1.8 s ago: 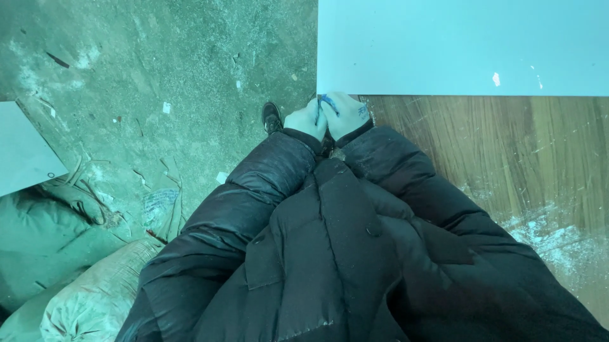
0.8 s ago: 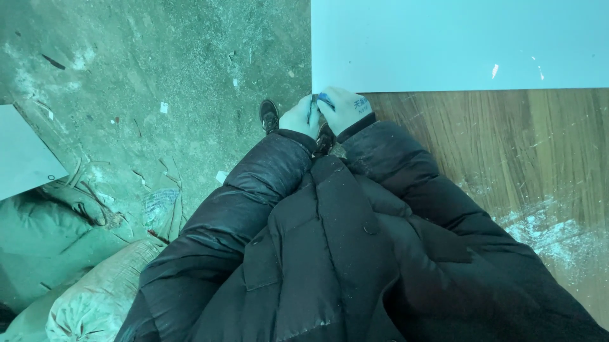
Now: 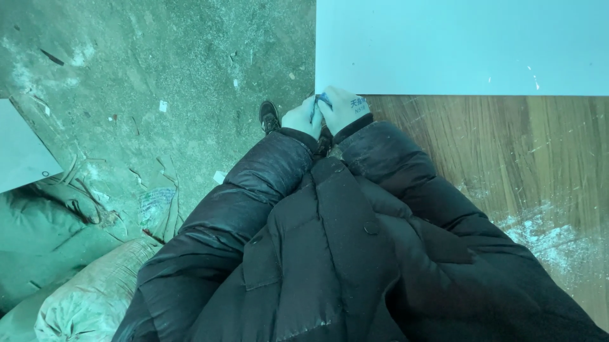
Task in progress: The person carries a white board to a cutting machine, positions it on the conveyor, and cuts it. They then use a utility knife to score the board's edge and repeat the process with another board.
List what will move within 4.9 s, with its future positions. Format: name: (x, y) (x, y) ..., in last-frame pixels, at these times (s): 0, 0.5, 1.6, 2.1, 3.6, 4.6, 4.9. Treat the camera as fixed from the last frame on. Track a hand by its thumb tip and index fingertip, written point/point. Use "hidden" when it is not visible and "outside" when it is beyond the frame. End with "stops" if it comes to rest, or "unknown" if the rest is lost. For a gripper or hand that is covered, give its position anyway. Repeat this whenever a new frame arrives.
glossy white board: (462, 46) (461, 45) (460, 40) (462, 43) (461, 45) (473, 42) (477, 28)
dark utility knife blade: (322, 98) (321, 98) (338, 62) (356, 64) (360, 62) (369, 61) (412, 84)
left hand: (321, 108)/(317, 99) (321, 107)/(316, 98) (328, 105)/(325, 101) (323, 102)/(320, 89) (326, 99)/(322, 97) (336, 97)/(313, 76) (327, 82)/(324, 75)
right hand: (318, 101)/(324, 103) (318, 99)/(325, 104) (329, 59)/(328, 52) (349, 60)/(346, 53) (352, 61)/(353, 52) (359, 61)/(358, 54) (385, 83)/(389, 81)

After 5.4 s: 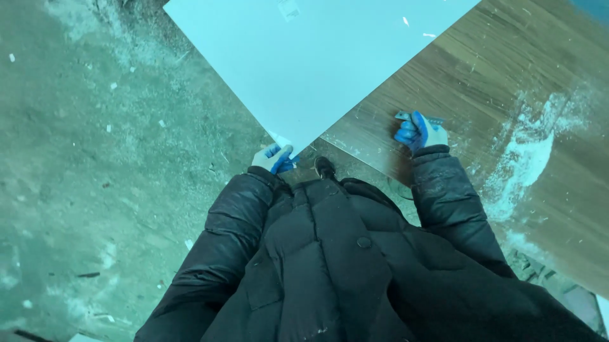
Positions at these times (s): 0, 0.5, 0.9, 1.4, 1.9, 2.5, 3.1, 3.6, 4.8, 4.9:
glossy white board: (309, 48) (293, 53) (290, 54) (249, 52) (61, 4) outside outside outside outside outside
dark utility knife blade: (419, 119) (415, 139) (415, 139) hidden hidden hidden hidden hidden hidden hidden
left hand: (292, 144)/(289, 149) (297, 108)/(291, 117) (226, 121)/(231, 131) (194, 141)/(202, 147) (71, 145)/(94, 148) outside outside outside outside outside
right hand: (414, 110)/(410, 119) (385, 145)/(372, 145) (394, 99)/(392, 100) outside outside outside outside outside outside outside

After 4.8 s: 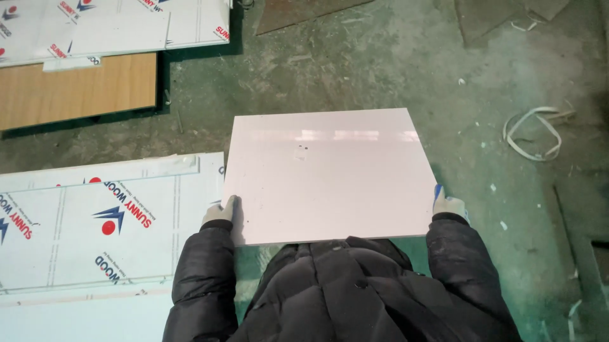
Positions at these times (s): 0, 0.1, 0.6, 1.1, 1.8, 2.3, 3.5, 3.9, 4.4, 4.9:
glossy white board: (328, 176) (318, 150) (244, 26) outside outside (205, 1) outside hidden hidden hidden
left hand: (237, 196)/(226, 211) (230, 178)/(222, 194) (183, 79)/(179, 101) (171, 26)/(165, 39) (188, 30)/(186, 40) (174, 60)/(170, 68) outside outside (356, 36)/(378, 41) (426, 181)/(422, 200)
right hand: (439, 186)/(443, 205) (425, 143)/(431, 163) (336, 10)/(343, 32) outside/(322, 2) outside (262, 12)/(264, 22) outside (275, 11)/(299, 15) (335, 104)/(354, 110) (371, 228)/(365, 225)

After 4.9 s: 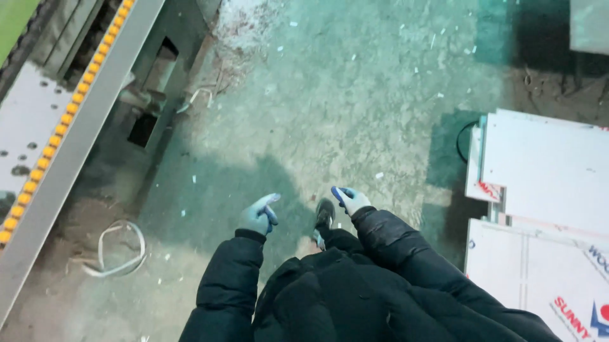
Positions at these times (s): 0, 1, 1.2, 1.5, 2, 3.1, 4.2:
left hand: (264, 214)/(278, 197) outside outside outside outside outside outside
right hand: (333, 189)/(335, 195) outside outside outside outside outside outside

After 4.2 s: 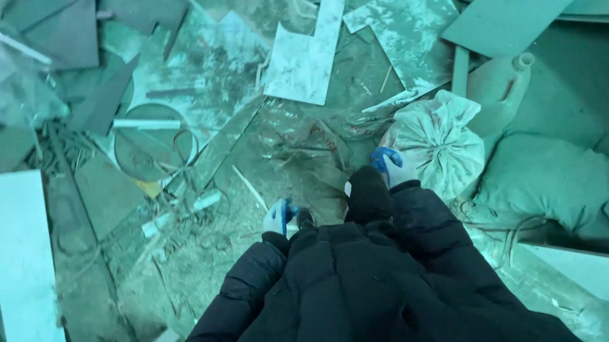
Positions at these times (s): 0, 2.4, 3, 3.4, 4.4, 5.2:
right hand: (381, 152)/(381, 153) outside outside outside outside outside

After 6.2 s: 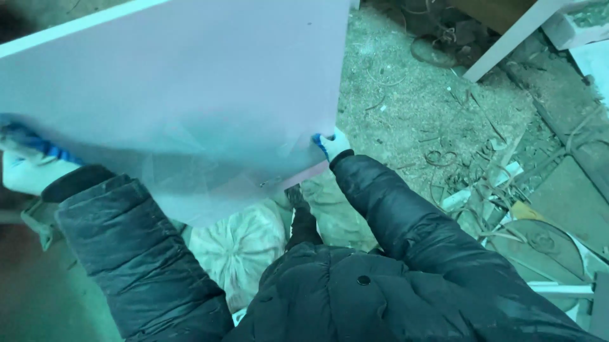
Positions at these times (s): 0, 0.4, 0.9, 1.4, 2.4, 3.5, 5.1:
glossy white board: (195, 105) outside outside outside outside outside outside
left hand: (24, 125)/(16, 114) (109, 20)/(122, 35) outside outside outside outside outside
right hand: (317, 134)/(317, 127) outside/(295, 5) outside outside outside outside outside

